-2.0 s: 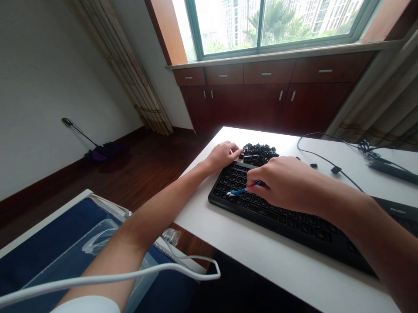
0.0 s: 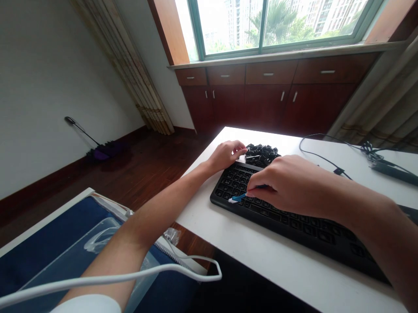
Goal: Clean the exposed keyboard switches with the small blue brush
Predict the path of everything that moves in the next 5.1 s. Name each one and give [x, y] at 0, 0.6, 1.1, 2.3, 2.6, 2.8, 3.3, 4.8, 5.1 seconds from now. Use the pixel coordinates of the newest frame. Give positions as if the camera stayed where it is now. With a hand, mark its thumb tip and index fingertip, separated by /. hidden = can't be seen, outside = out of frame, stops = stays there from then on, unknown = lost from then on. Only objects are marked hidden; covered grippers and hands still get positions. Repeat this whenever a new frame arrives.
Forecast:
small blue brush: [242, 197] [242, 187] [240, 194] [237, 188] [238, 179] [235, 183] [229, 199] [235, 191] [237, 189]
right hand: [253, 189]/[254, 195] [252, 184]/[260, 192] [253, 188]/[253, 195] [248, 182]/[254, 188] [248, 175]/[256, 182] [246, 185]/[251, 193] [247, 210]/[238, 203] [248, 204]/[240, 194] [252, 200]/[242, 182]

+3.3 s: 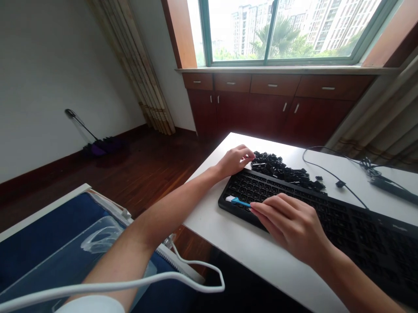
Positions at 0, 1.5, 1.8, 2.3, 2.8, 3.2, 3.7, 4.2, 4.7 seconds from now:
small blue brush: [244, 204] [249, 197] [252, 195] [256, 191] [257, 194] [259, 196] [250, 203] [248, 203] [246, 205]
right hand: [261, 216]/[252, 209] [262, 210]/[255, 200] [266, 207]/[258, 188] [271, 199]/[277, 183] [271, 197]/[278, 188] [274, 199]/[279, 182] [263, 212]/[258, 202] [264, 214]/[255, 205] [263, 217]/[253, 208]

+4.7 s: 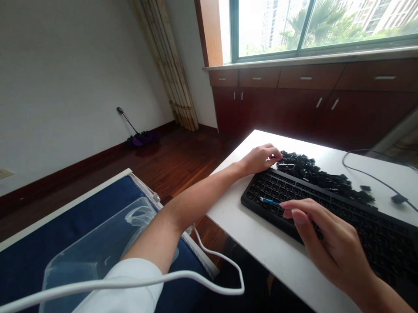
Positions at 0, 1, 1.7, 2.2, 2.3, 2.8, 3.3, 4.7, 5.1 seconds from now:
small blue brush: [276, 203] [265, 200] [261, 204] [281, 196] [280, 196] [279, 212] [291, 187] [299, 185] [294, 183]
right hand: [296, 219]/[285, 208] [283, 222]/[271, 206] [284, 227]/[263, 213] [296, 214]/[287, 204] [300, 217]/[289, 207] [298, 212]/[290, 208] [300, 209]/[293, 200] [304, 208]/[298, 202] [298, 211]/[288, 196]

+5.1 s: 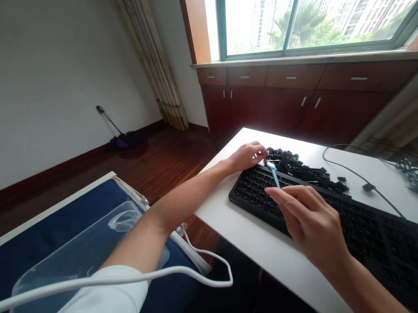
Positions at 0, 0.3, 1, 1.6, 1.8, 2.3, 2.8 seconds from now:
small blue brush: [276, 178] [261, 189] [260, 188] [262, 193] [264, 193] [260, 190] [259, 188]
right hand: [279, 204]/[269, 191] [278, 200]/[267, 191] [277, 200]/[268, 190] [268, 208]/[264, 200] [271, 207]/[269, 201] [269, 207]/[264, 196] [266, 194]/[263, 190]

